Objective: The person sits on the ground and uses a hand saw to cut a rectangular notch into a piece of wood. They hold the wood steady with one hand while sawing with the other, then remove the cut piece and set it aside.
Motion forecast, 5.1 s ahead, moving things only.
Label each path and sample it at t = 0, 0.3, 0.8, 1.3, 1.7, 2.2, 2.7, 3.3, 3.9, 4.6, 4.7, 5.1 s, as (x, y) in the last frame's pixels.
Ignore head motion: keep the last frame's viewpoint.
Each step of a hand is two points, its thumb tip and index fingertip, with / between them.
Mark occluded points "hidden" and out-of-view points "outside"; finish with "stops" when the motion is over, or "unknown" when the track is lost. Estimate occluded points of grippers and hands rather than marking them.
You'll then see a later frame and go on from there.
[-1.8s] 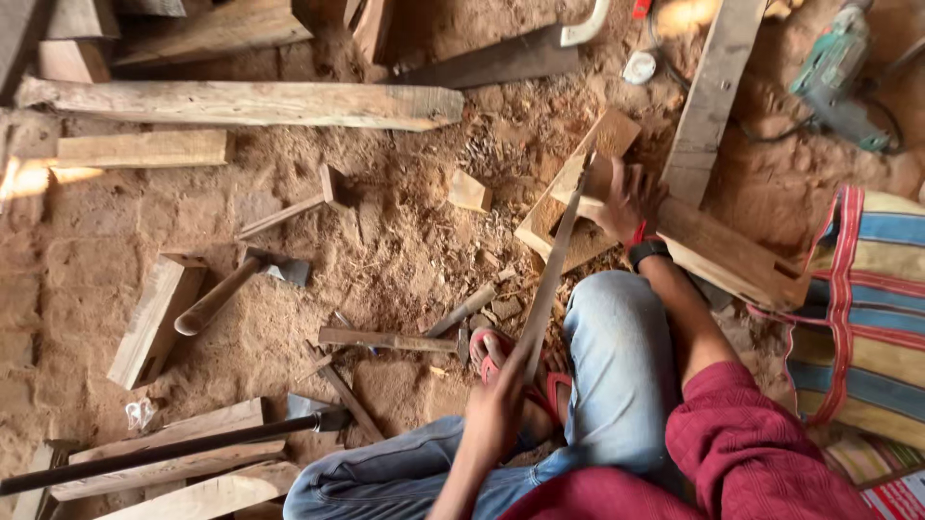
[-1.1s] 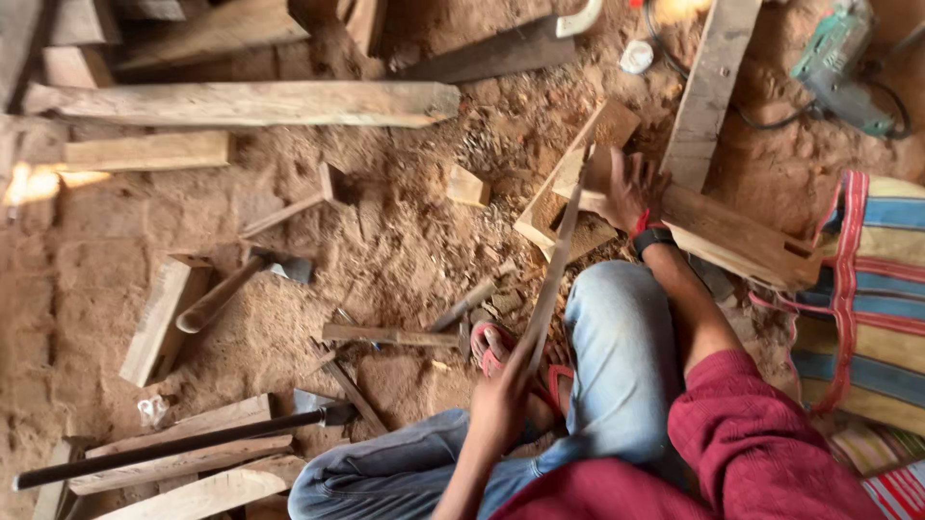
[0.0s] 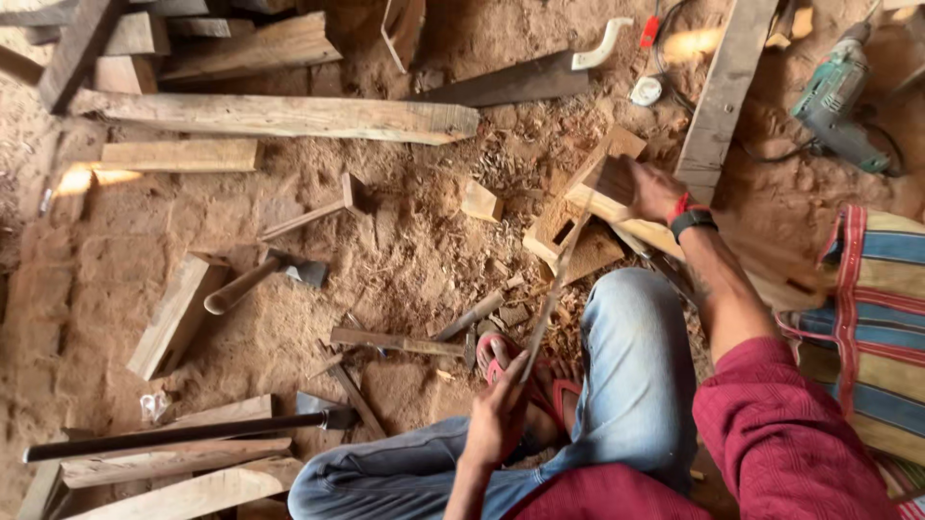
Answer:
hand saw with wooden handle: (549, 311) (560, 279) (586, 212) (617, 143) (553, 313) (586, 221) (618, 148) (588, 210) (572, 254) (572, 255) (610, 174) (547, 314)
left hand: (524, 395)/(525, 357) (529, 390)/(530, 351) (560, 310)/(562, 266) (593, 227)/(595, 186) (518, 435)/(525, 396) (554, 328)/(558, 284) (588, 229)/(592, 193) (560, 293)/(568, 255) (538, 354)/(546, 308) (541, 349)/(544, 307) (574, 269)/(579, 227) (501, 443)/(507, 400)
right hand: (607, 227)/(622, 152) (584, 221)/(617, 160) (593, 221)/(614, 161) (590, 214)/(610, 162) (586, 230)/(616, 170) (596, 224)/(617, 160) (602, 214)/(622, 161) (594, 223)/(623, 167) (593, 222)/(623, 164) (596, 222)/(626, 163) (604, 218)/(622, 162) (596, 227)/(625, 168)

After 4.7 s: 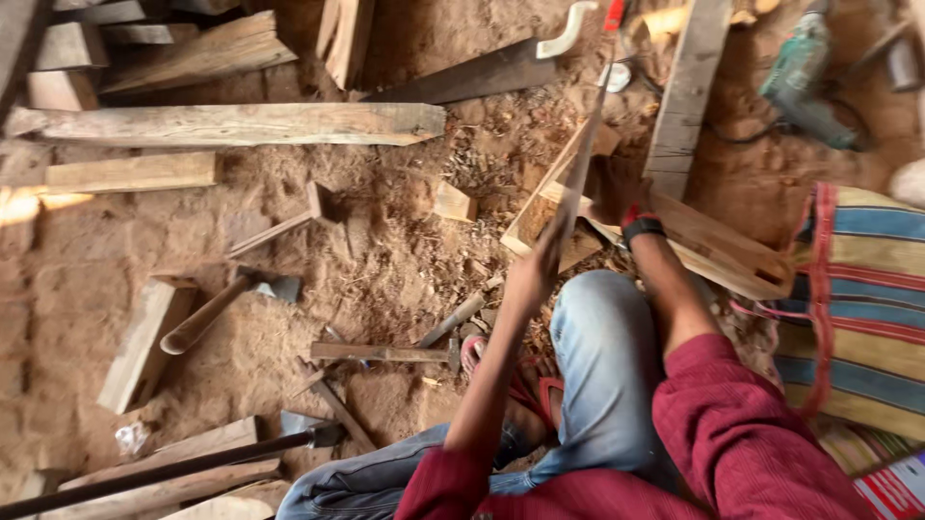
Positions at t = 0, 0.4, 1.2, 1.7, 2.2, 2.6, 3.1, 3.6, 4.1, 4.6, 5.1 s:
hand saw with wooden handle: (581, 166) (527, 313) (532, 311) (537, 279) (577, 171) (536, 287) (536, 299) (563, 211) (580, 164) (532, 297) (531, 297)
left hand: (551, 264)/(553, 222) (490, 447)/(492, 404) (503, 426)/(504, 386) (519, 375)/(516, 330) (559, 251)/(557, 210) (521, 381)/(523, 334) (508, 433)/(505, 389) (549, 279)/(550, 244) (558, 244)/(561, 206) (511, 403)/(512, 366) (510, 392)/(514, 355)

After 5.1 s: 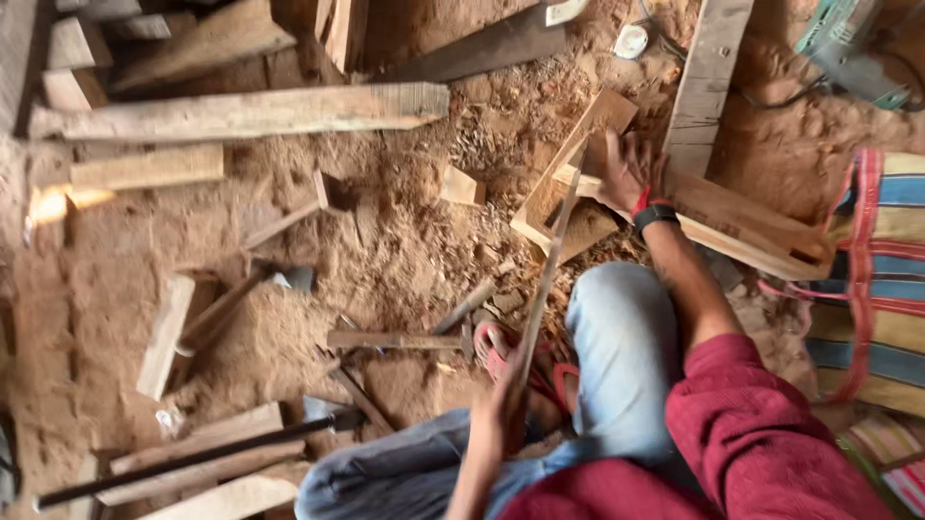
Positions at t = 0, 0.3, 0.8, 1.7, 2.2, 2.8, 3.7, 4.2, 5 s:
hand saw with wooden handle: (545, 282) (566, 218) (542, 295) (549, 267) (555, 268) (553, 238) (572, 196) (543, 287) (557, 244)
left hand: (524, 378)/(527, 341) (545, 308)/(550, 264) (514, 410)/(514, 378) (522, 371)/(530, 337) (530, 389)/(530, 353) (541, 357)/(528, 312) (556, 307)/(550, 263) (523, 400)/(525, 360) (535, 354)/(537, 314)
right hand: (593, 185)/(611, 122) (600, 174)/(608, 123) (588, 191)/(611, 132) (593, 161)/(612, 113) (599, 183)/(610, 112) (585, 182)/(619, 97) (579, 188)/(600, 130) stops

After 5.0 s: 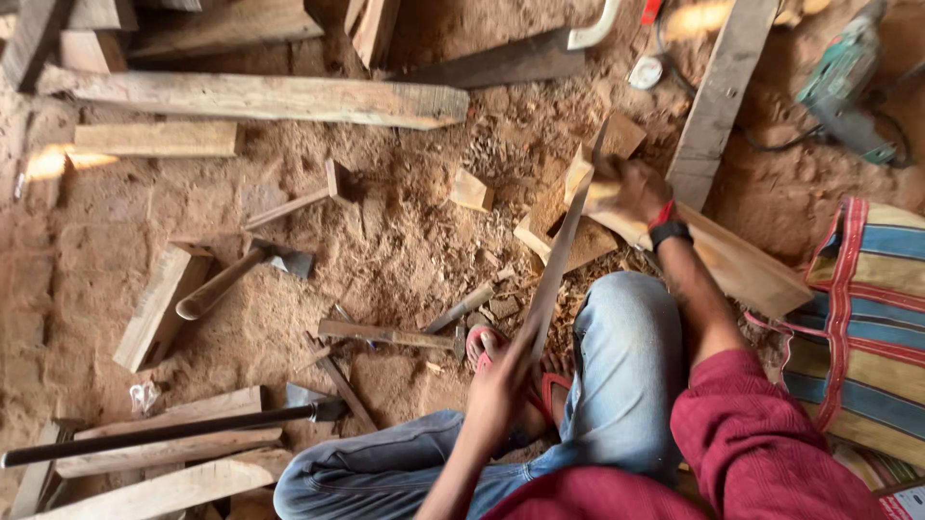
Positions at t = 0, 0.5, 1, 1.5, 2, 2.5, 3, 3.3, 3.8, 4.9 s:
hand saw with wooden handle: (558, 257) (547, 299) (577, 213) (612, 127) (575, 220) (540, 314) (546, 306) (579, 210) (545, 286) (601, 176)
long wooden beam with mortise slot: (695, 241) (695, 239) (696, 240) (697, 243) (698, 243) (702, 246) (696, 245) (700, 240) (711, 230) (706, 241)
left hand: (526, 363)/(532, 323) (511, 413)/(518, 376) (546, 309)/(553, 271) (583, 224)/(583, 184) (545, 315)/(550, 276) (512, 421)/(517, 379) (516, 440)/(521, 404) (548, 301)/(552, 265) (509, 392)/(515, 360) (572, 265)/(581, 226)
right hand: (584, 207)/(607, 152) (585, 201)/(602, 148) (586, 202)/(599, 150) (586, 204)/(610, 155) (589, 202)/(605, 152) (592, 211)/(604, 157) (590, 206)/(624, 151) (592, 201)/(625, 142) (601, 183)/(616, 140) (599, 193)/(616, 137)

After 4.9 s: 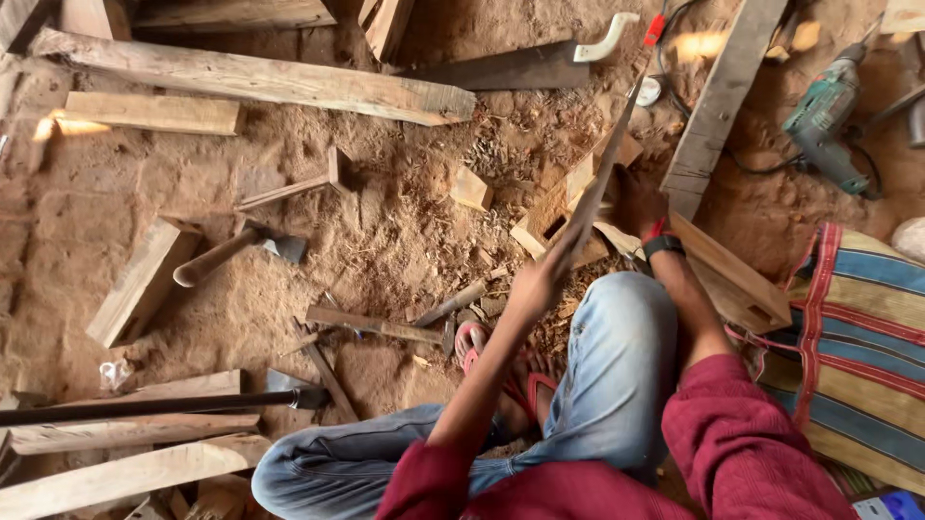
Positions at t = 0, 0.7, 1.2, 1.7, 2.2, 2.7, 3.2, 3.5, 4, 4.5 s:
hand saw with wooden handle: (597, 185) (491, 216) (541, 296) (534, 297) (597, 167) (594, 169) (532, 296) (589, 174) (587, 182) (539, 287)
left hand: (564, 269)/(575, 231) (462, 316)/(460, 284) (498, 407)/(505, 361) (500, 412)/(503, 373) (563, 252)/(572, 215) (555, 256)/(566, 221) (502, 389)/(508, 348) (558, 253)/(565, 218) (554, 273)/(558, 227) (513, 370)/(518, 332)
right hand: (593, 203)/(612, 150) (593, 199)/(629, 146) (578, 207)/(619, 147) (584, 215)/(608, 163) (581, 205)/(603, 168) (579, 209)/(602, 166) (575, 217)/(597, 169) (583, 204)/(605, 164) (575, 210)/(603, 159) (574, 214)/(603, 161)

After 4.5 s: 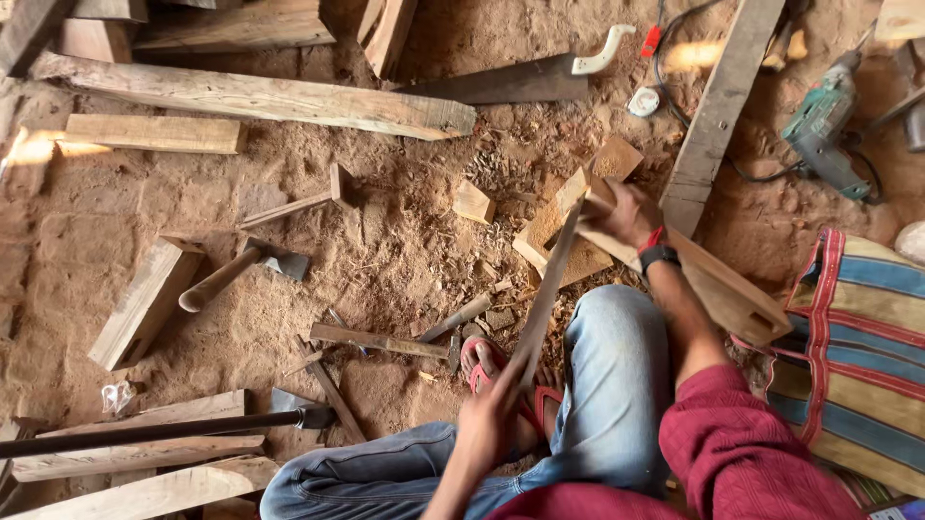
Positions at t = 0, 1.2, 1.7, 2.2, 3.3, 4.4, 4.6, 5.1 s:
hand saw with wooden handle: (543, 300) (535, 307) (536, 283) (586, 184) (545, 278) (547, 286) (490, 358) (485, 299)
long wooden beam with mortise slot: (689, 267) (685, 266) (687, 271) (678, 272) (688, 266) (685, 257) (684, 261) (673, 290)
left hand: (520, 385)/(524, 347) (499, 416)/(504, 380) (513, 344)/(518, 311) (553, 261)/(556, 226) (516, 353)/(524, 318) (525, 367)/(531, 323) (499, 396)/(493, 359) (490, 361)/(470, 331)
right hand: (576, 225)/(603, 172) (573, 224)/(597, 170) (576, 213)/(602, 173) (568, 229)/(603, 174) (577, 224)/(597, 175) (581, 220)/(602, 165) (589, 220)/(606, 161) (584, 273)/(608, 211)

